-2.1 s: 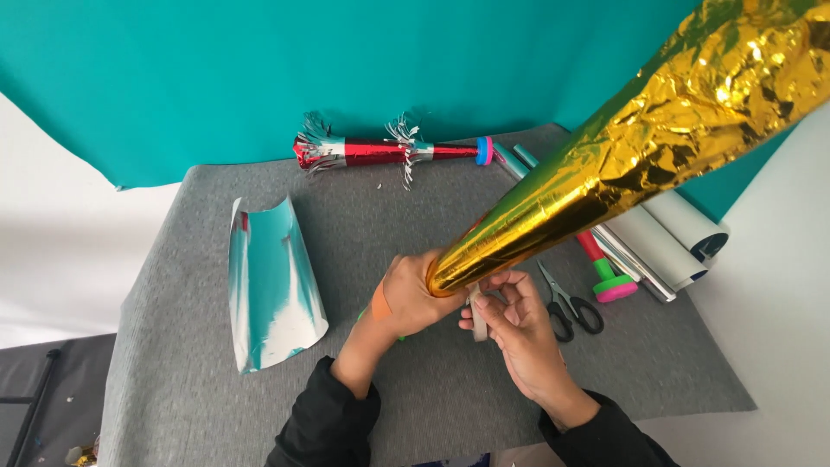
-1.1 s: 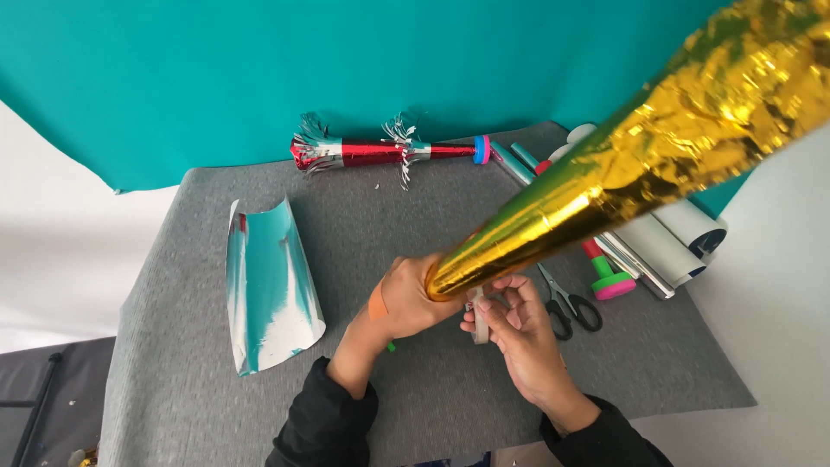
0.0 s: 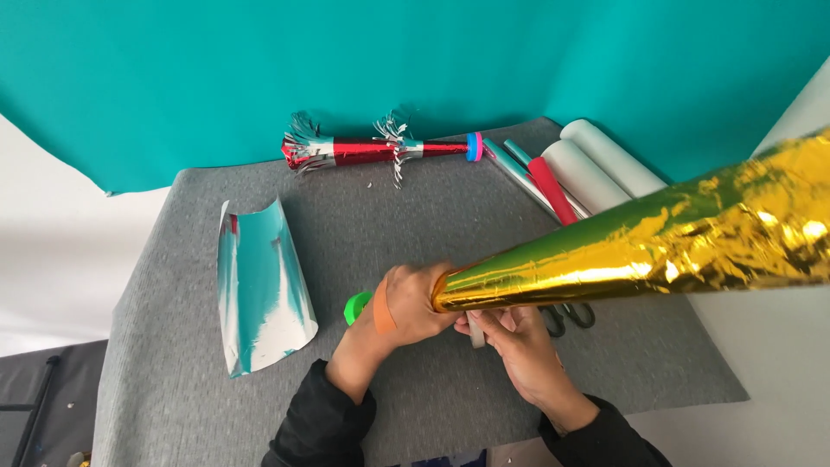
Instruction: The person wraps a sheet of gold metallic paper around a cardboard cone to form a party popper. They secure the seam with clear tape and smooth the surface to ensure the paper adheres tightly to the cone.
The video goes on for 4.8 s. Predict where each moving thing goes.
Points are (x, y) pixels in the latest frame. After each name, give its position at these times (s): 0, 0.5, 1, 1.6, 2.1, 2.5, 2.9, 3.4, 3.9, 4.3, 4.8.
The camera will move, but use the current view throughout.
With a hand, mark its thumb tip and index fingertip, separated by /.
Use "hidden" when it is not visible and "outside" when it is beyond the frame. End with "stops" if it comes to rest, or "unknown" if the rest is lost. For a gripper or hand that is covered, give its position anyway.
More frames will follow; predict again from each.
gold foil-wrapped cone with green mouthpiece: (616, 250) (627, 288) (628, 255) (615, 192) (614, 230) (614, 239) (611, 243) (593, 169) (534, 135) (472, 122) (477, 122)
roll of clear tape: (475, 330) (478, 341) (459, 347) (453, 348) (443, 350) (443, 347) (438, 345) (436, 355) stops
black-handled scissors: (565, 313) (565, 313) (565, 313) (553, 309) (548, 323) (515, 331) (513, 317) (515, 317) (486, 276) stops
left hand: (458, 306)/(452, 293) (449, 297)/(452, 284) (441, 290)/(442, 274) (455, 291)/(444, 277) (457, 294)/(451, 274) (462, 299)/(454, 274) (461, 296)/(452, 275) (444, 273)/(430, 259) (445, 269)/(428, 257) (441, 272)/(429, 267) (447, 278)/(434, 279)
right hand: (474, 311)/(461, 294) (474, 322)/(459, 312) (473, 353)/(480, 341) (560, 327)/(565, 295) (565, 340)/(561, 314) (523, 337)/(516, 275) (607, 253)/(540, 292) (536, 343)/(522, 272) (516, 268)/(502, 245) (476, 279)/(447, 287) (446, 289)/(446, 302)

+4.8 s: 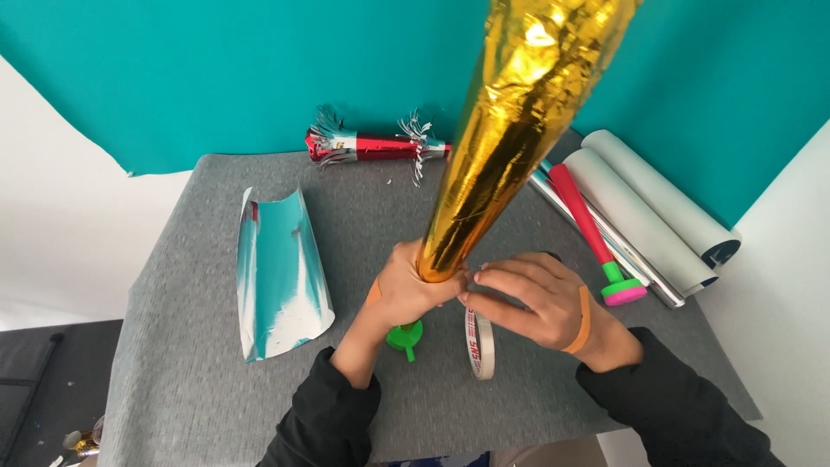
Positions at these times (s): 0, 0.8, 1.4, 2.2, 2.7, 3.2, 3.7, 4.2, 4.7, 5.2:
gold foil-wrapped cone with green mouthpiece: (508, 123) (547, 127) (630, 250) (631, 286) (620, 290) (623, 287) (621, 288) (618, 287) stops
left hand: (467, 277)/(454, 277) (489, 277)/(464, 265) (501, 314)/(506, 286) (514, 308)/(518, 275) (521, 312)/(521, 274) (520, 310)/(520, 292) (518, 312)/(511, 291) stops
right hand: (468, 287)/(467, 300) (531, 372)/(527, 359) (518, 297)/(498, 286) (540, 317)/(559, 330) (564, 319)/(566, 294) (546, 300)/(541, 285) (543, 296)/(531, 287) (541, 298)/(531, 291) (541, 294)/(534, 286) (545, 292)/(533, 284)

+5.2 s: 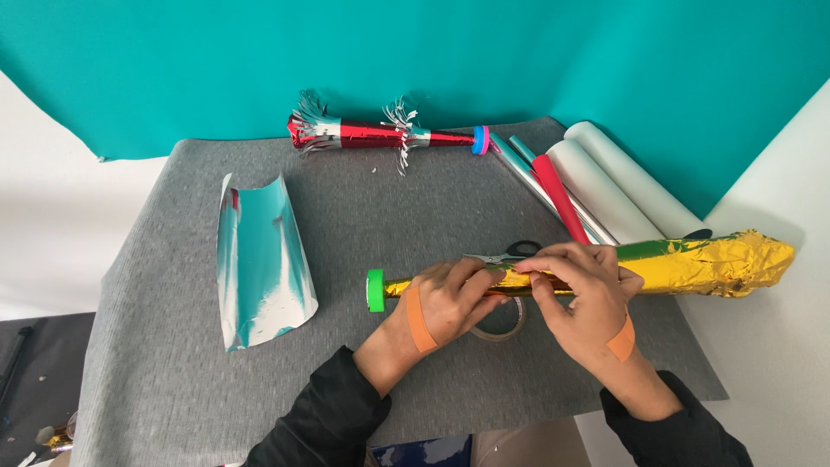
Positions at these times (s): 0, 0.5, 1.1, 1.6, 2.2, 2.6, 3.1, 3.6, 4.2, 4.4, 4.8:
gold foil-wrapped cone with green mouthpiece: (597, 272) (596, 274) (595, 274) (594, 276) (595, 270) (597, 272) (598, 268) (577, 180) (455, 190) (438, 220) (438, 162)
left hand: (501, 296)/(496, 280) (501, 297)/(495, 281) (499, 296)/(500, 278) (500, 298)/(502, 281) (499, 294)/(502, 275) (504, 296)/(507, 271) (500, 296)/(497, 265) (483, 258)/(462, 223) (455, 288)/(451, 277) (441, 292)/(438, 265) (464, 294)/(465, 254)
right hand: (530, 278)/(519, 271) (515, 281)/(518, 271) (512, 290)/(519, 269) (514, 268)/(525, 266) (511, 261)/(521, 256) (521, 258)/(547, 243) (508, 270)/(511, 257) (525, 274)/(573, 233) (469, 366)/(463, 311) (458, 387)/(458, 324) (455, 360)/(463, 304)

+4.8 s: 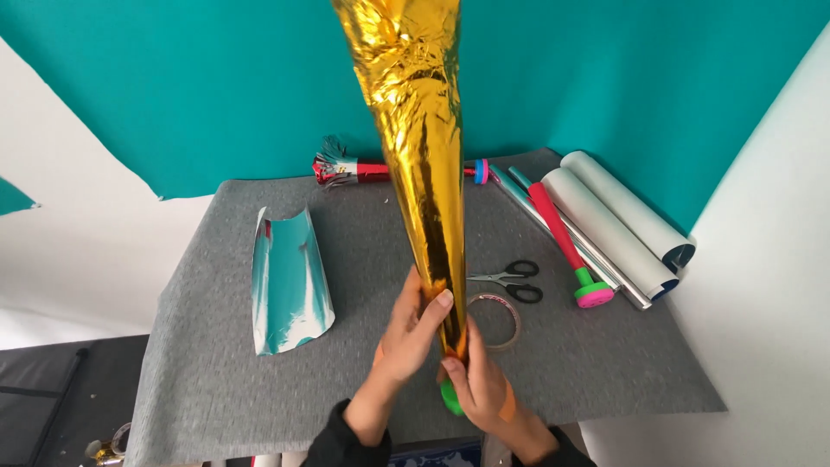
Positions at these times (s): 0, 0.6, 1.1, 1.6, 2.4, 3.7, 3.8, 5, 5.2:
gold foil-wrapped cone with green mouthpiece: (431, 188) (508, 174) (575, 260) (489, 352) (485, 375) (467, 418) (467, 416) (450, 405) (465, 389)
left hand: (449, 295)/(453, 263) (489, 330)/(458, 295) (422, 377)/(413, 345) (375, 394)/(376, 369) (360, 388)/(363, 372) (364, 374)/(380, 376) (363, 374)/(380, 374) (346, 366)/(376, 369) (359, 350)/(389, 353)
right hand: (451, 360)/(459, 312) (497, 354)/(506, 322) (607, 323)/(672, 282) (560, 383)/(589, 352) (576, 423)/(609, 404) (548, 400)/(527, 419) (536, 397)/(518, 405) (537, 423)/(509, 421) (575, 426)/(557, 409)

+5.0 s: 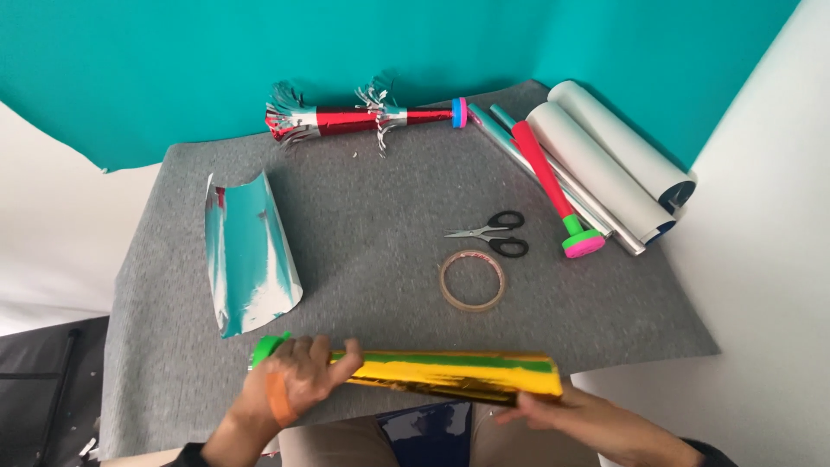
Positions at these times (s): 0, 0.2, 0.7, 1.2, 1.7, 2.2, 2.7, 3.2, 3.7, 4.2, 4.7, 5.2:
gold foil-wrapped cone with green mouthpiece: (428, 374) (442, 356) (478, 349) (471, 304) (400, 326) (416, 328) (417, 329) (415, 318) (414, 304) (409, 315) (420, 318) (422, 324)
left hand: (315, 342)/(347, 343) (324, 326)/(358, 327) (386, 282)/(407, 293) (421, 315)/(377, 268) (395, 298)/(388, 295) (424, 311)/(407, 305) (430, 308)/(402, 291) (419, 290)/(407, 282) (425, 294)/(386, 265) (415, 297)/(389, 279) (430, 309)/(391, 280) (430, 316)/(402, 288)
right hand: (519, 387)/(492, 381) (559, 384)/(542, 364) (559, 407)/(540, 397) (507, 389)/(518, 371) (490, 404)/(507, 362) (464, 367)/(477, 360) (469, 366)/(464, 336) (436, 411)/(438, 389) (423, 424)/(438, 358) (443, 438)/(453, 368) (424, 415)/(447, 337) (424, 426)/(445, 345)

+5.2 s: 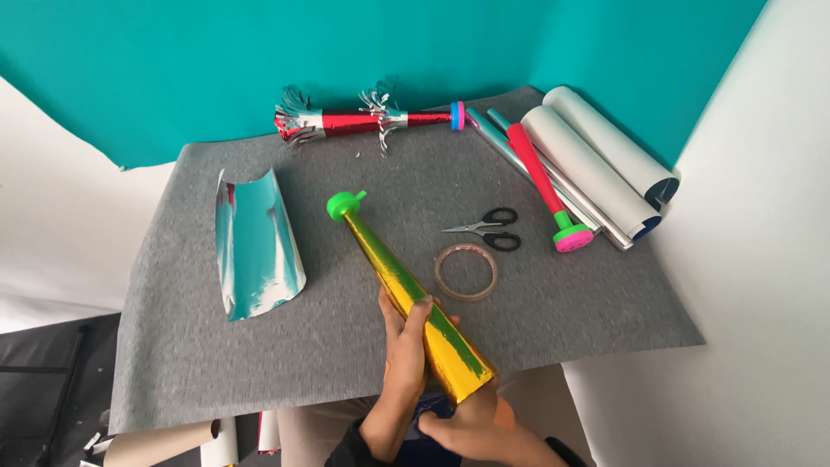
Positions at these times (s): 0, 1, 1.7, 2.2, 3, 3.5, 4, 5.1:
gold foil-wrapped cone with green mouthpiece: (420, 311) (391, 293) (389, 294) (397, 287) (383, 292) stops
left hand: (426, 301)/(402, 277) (383, 258)/(383, 266) (391, 263)/(378, 264) (429, 378)/(363, 301) (405, 363)/(373, 319) (406, 370)/(387, 318) (395, 380)/(388, 326) (391, 376)/(376, 327)
right hand: (420, 409)/(442, 333) (401, 377)/(399, 372) (451, 336)/(441, 303) (443, 338)/(437, 301) (440, 353)/(422, 313) (421, 365)/(418, 316) (432, 366)/(413, 323) (443, 363)/(425, 316)

